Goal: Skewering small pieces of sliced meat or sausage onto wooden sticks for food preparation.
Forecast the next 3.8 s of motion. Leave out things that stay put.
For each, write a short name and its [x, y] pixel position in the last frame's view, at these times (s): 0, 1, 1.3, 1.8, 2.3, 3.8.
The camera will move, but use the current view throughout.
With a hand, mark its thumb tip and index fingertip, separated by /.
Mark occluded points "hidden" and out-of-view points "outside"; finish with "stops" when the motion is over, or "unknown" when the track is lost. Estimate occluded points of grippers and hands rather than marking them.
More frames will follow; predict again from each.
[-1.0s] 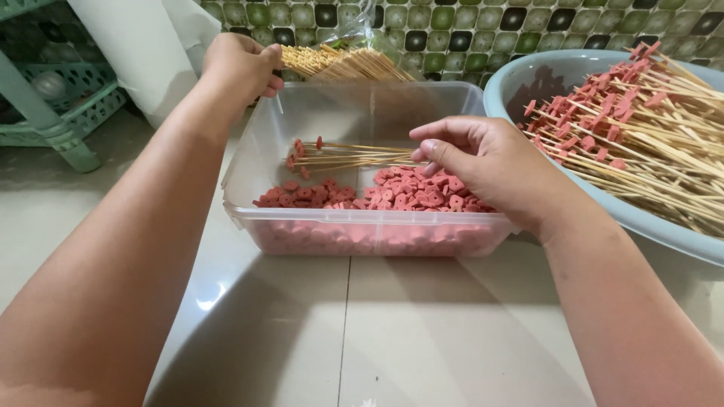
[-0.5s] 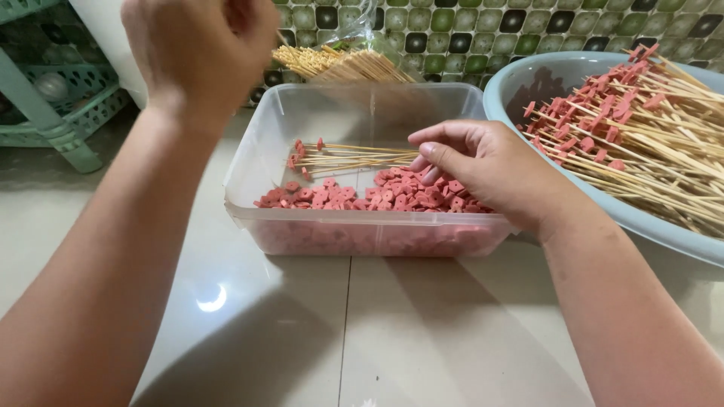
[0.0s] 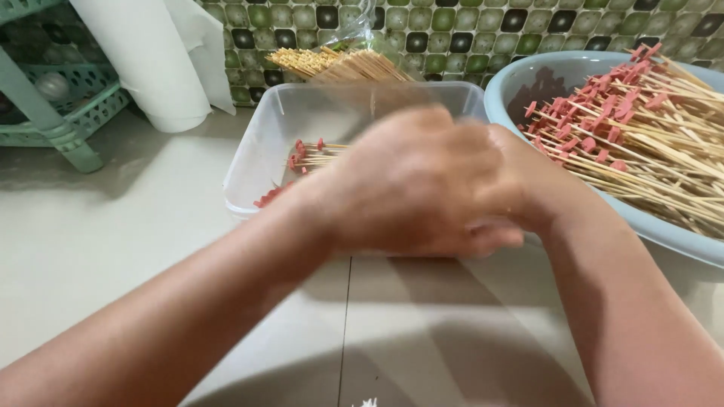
plastic bag of wooden skewers: [351, 68] [351, 64] [356, 64] [375, 60] [374, 46] [342, 34]
single wooden skewer: hidden [441, 169] [440, 168] [443, 169] [438, 169] [393, 96]
left hand: [503, 201]/[487, 180] [299, 52]/[290, 33] [311, 34]/[309, 32] [359, 79]/[350, 43] [362, 33]/outside [354, 191]/[347, 184]
right hand: [429, 134]/[417, 155] [415, 141]/[414, 187] [416, 142]/[414, 186] [415, 142]/[413, 187] [409, 142]/[411, 190] [435, 151]/[398, 152]

